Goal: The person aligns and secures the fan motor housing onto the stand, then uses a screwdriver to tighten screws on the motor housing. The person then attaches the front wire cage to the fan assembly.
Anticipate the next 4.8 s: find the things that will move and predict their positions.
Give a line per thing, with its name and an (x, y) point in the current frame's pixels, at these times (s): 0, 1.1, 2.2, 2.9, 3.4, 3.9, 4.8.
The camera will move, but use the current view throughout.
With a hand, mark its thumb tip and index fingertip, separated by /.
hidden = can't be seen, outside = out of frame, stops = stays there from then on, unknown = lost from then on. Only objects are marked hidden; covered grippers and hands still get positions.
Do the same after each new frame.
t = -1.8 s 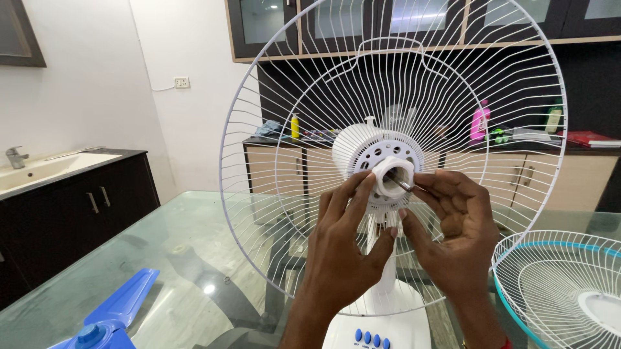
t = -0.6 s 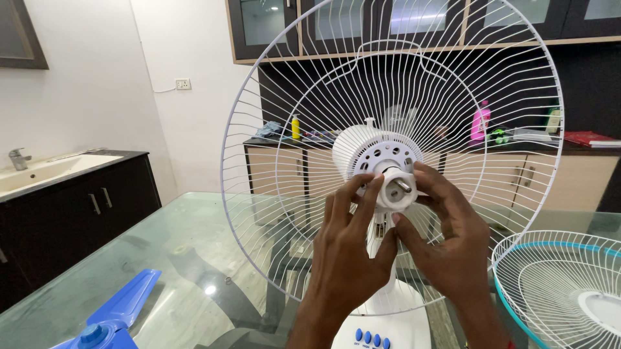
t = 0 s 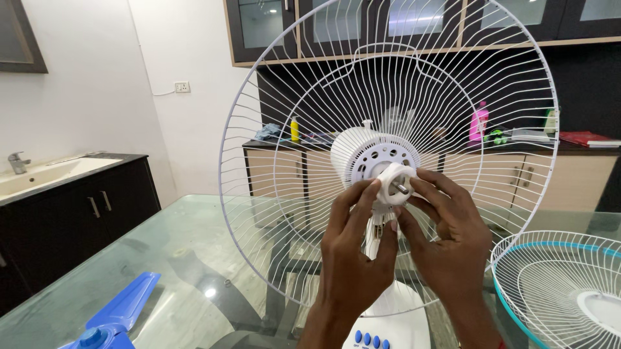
left hand: (391, 226)/(375, 182) (394, 232)/(371, 176) (383, 224)/(361, 179) stops

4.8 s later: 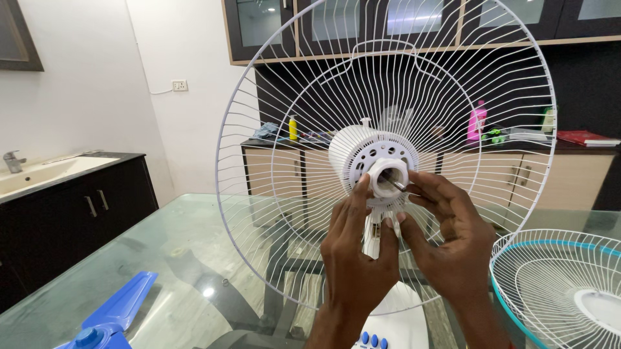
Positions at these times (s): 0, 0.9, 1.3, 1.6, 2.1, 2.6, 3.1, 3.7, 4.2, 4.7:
left hand: (386, 222)/(360, 176) (397, 231)/(365, 170) (397, 233)/(367, 171) (395, 232)/(365, 171) (393, 235)/(366, 169) (395, 230)/(368, 171) (387, 224)/(364, 174) (386, 224)/(363, 176) (399, 230)/(372, 171) (385, 222)/(360, 175)
right hand: (398, 214)/(420, 175) (395, 217)/(411, 173) (396, 216)/(413, 172) (393, 216)/(410, 171) (391, 220)/(409, 167) (392, 218)/(410, 171) (395, 218)/(409, 175) (395, 220)/(417, 169) (395, 219)/(417, 171) (391, 222)/(427, 163)

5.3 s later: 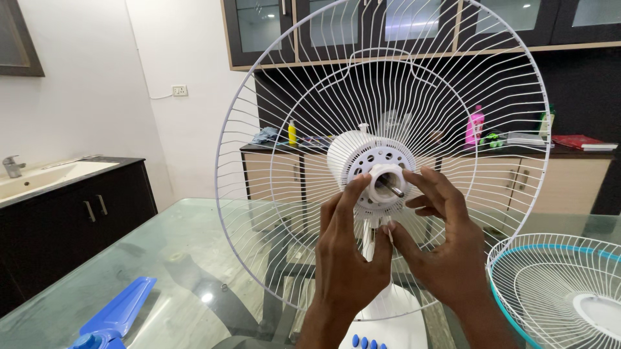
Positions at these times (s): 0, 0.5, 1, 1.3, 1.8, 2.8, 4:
white plastic lock nut: (386, 183) (384, 184) (374, 188) (382, 191) (392, 189) (393, 183) (393, 181)
white wire rear fan guard: (382, 156) (384, 156) (396, 155) (398, 153) (395, 154) stops
white table fan motor and stand: (364, 161) (367, 160) (381, 158) (385, 156) (374, 158) stops
left hand: (384, 231)/(359, 180) (379, 228)/(355, 178) (372, 228)/(349, 175) (379, 224)/(361, 178) (394, 230)/(370, 179) (395, 240)/(372, 176) (400, 247)/(374, 175)
right hand: (386, 227)/(426, 166) (386, 226)/(399, 185) (381, 225)/(394, 185) (385, 225)/(396, 181) (405, 212)/(413, 177) (396, 217)/(414, 175) (404, 215)/(410, 187)

